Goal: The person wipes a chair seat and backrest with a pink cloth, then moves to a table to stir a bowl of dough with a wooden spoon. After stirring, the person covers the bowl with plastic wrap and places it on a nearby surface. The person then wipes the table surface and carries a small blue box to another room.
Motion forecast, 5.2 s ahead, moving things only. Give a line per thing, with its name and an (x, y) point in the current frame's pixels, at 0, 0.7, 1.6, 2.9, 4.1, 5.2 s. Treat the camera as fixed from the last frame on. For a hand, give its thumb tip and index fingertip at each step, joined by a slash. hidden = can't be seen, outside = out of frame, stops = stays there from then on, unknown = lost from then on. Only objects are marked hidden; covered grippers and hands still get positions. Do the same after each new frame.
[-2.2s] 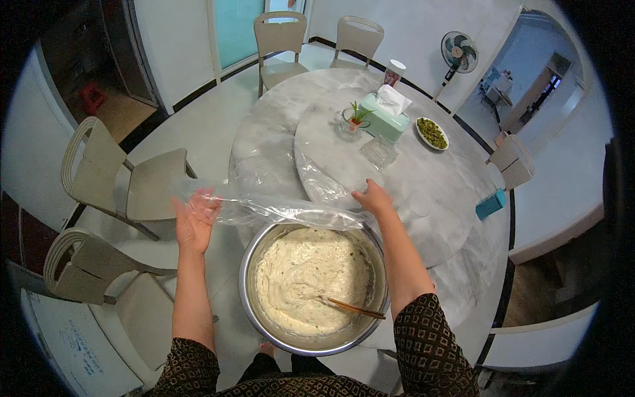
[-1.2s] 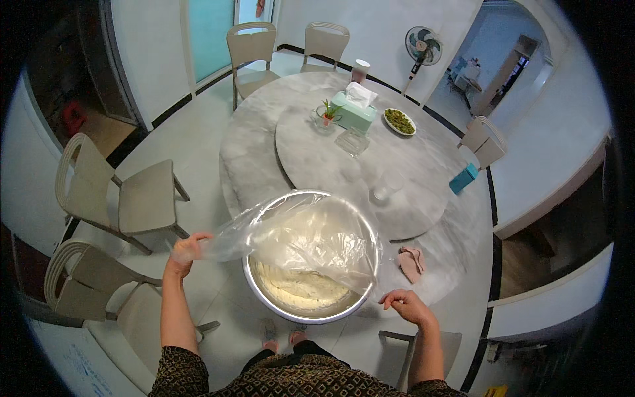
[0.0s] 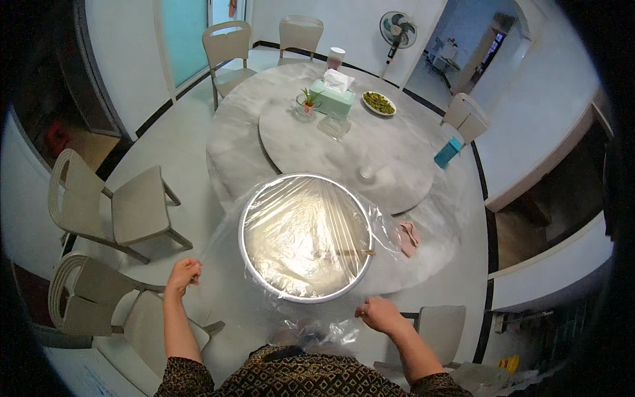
left hand: (198, 266)/(200, 264) (200, 256)/(195, 244) (298, 318)/(298, 304) (238, 264)/(259, 255) (247, 266)/(261, 257) (246, 266)/(258, 260)
right hand: (363, 317)/(359, 316) (381, 309)/(379, 304) (369, 231)/(372, 228) (369, 234)/(362, 238) stops

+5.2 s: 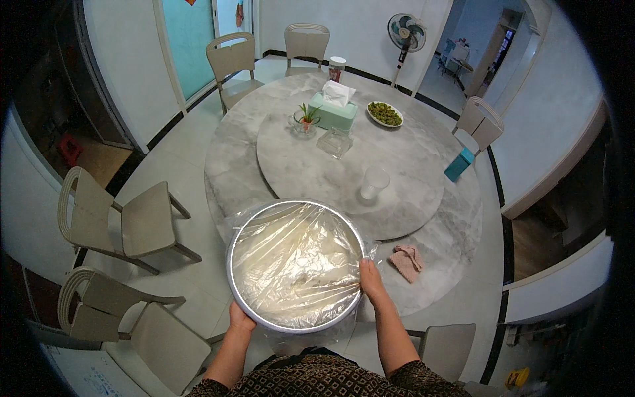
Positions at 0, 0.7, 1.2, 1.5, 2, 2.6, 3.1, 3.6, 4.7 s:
right hand: (363, 259)/(361, 266) (345, 237)/(347, 240) (351, 244)/(351, 244) (353, 246)/(353, 246) (355, 256)/(355, 255) (355, 258)/(356, 255) (356, 255)/(356, 254) (357, 254)/(357, 251) (358, 262)/(359, 258)

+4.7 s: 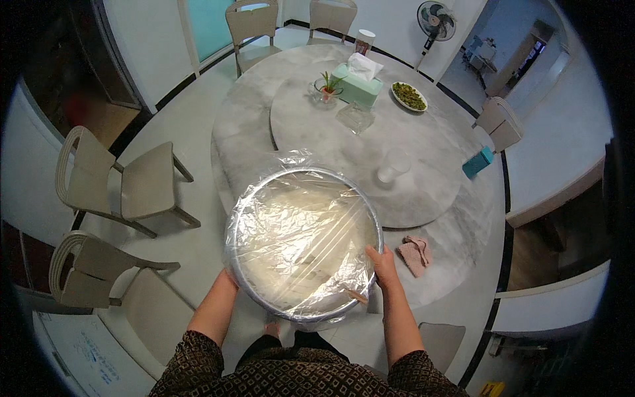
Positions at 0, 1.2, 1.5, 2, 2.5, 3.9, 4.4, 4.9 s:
steel bowl of dough: (305, 243) (301, 245) (299, 245) (297, 245) (302, 256) (303, 381) outside outside
clear plastic wrap: (304, 241) (300, 242) (299, 243) (296, 243) (301, 253) (309, 382) outside outside
left hand: (249, 234)/(261, 235) (231, 225)/(232, 210) (223, 225)/(241, 227) (225, 232)/(236, 234) (244, 233)/(246, 234) (357, 355)/(354, 351) outside outside
right hand: (366, 248)/(367, 243) (384, 239)/(378, 239) (403, 258)/(416, 245) (368, 252)/(367, 250) (362, 270)/(362, 271) outside outside outside

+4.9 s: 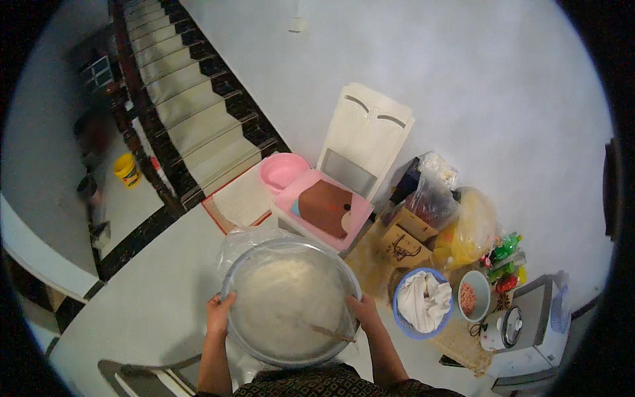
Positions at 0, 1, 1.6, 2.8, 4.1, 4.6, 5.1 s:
steel bowl of dough: (291, 302) (322, 216) (325, 225) (327, 221) hidden hidden hidden
clear plastic wrap: (289, 299) (321, 215) (324, 224) (327, 221) hidden hidden hidden
left hand: (232, 295)/(233, 295) (293, 188)/(290, 191) (302, 196)/(297, 196) (269, 212)/(264, 217) (311, 287)/(309, 285) (286, 326)/(289, 324) (123, 292)/(127, 298)
right hand: (347, 298)/(346, 296) (356, 221)/(358, 229) (353, 237)/(358, 241) (294, 270)/(291, 275) (213, 309)/(212, 308) (197, 261)/(198, 256) (144, 258)/(147, 256)

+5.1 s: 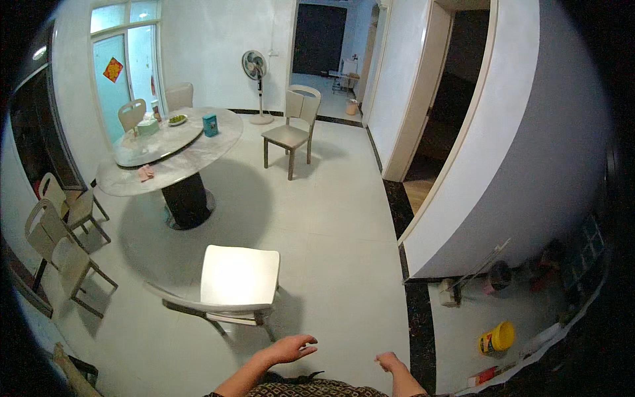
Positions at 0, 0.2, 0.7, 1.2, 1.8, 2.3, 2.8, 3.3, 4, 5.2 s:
pink cloth: (146, 173) (146, 173) (146, 173) (146, 173) (146, 173) (146, 173) (146, 173) (146, 173) (179, 167) (199, 141)
left hand: (312, 349)/(310, 343) (323, 321)/(318, 317) (338, 246)/(331, 245) (322, 201)/(315, 202) (270, 183)/(264, 187) (239, 177)/(233, 182) (217, 176)/(214, 183) (158, 188)/(151, 190) (188, 182)/(184, 184) (189, 148)/(187, 149)
right hand: (373, 359)/(372, 363) (363, 321)/(365, 326) (374, 278)/(377, 283) (369, 232)/(373, 233) (287, 198)/(290, 201) (228, 133)/(226, 128) (214, 134)/(205, 124) (215, 127)/(210, 117) (204, 163)/(199, 164) (208, 153)/(209, 155)

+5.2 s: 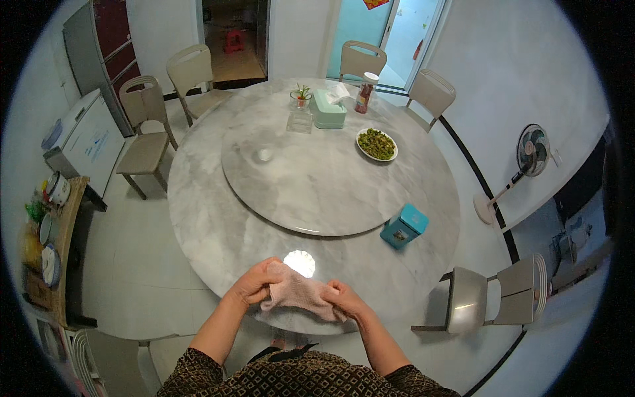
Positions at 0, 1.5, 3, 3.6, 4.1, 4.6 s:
pink cloth: (300, 294) (304, 295) (349, 309) (415, 283) (434, 256) (439, 245)
left hand: (282, 275)/(285, 265) (273, 309)/(275, 304) (334, 324)/(343, 309) (398, 299)/(403, 284) (420, 274)/(422, 260) (426, 240)/(427, 227)
right hand: (322, 293)/(324, 291) (349, 289)/(346, 287) (345, 321)/(358, 306) (404, 297)/(413, 282) (424, 270)/(429, 257) (437, 252)/(438, 245)

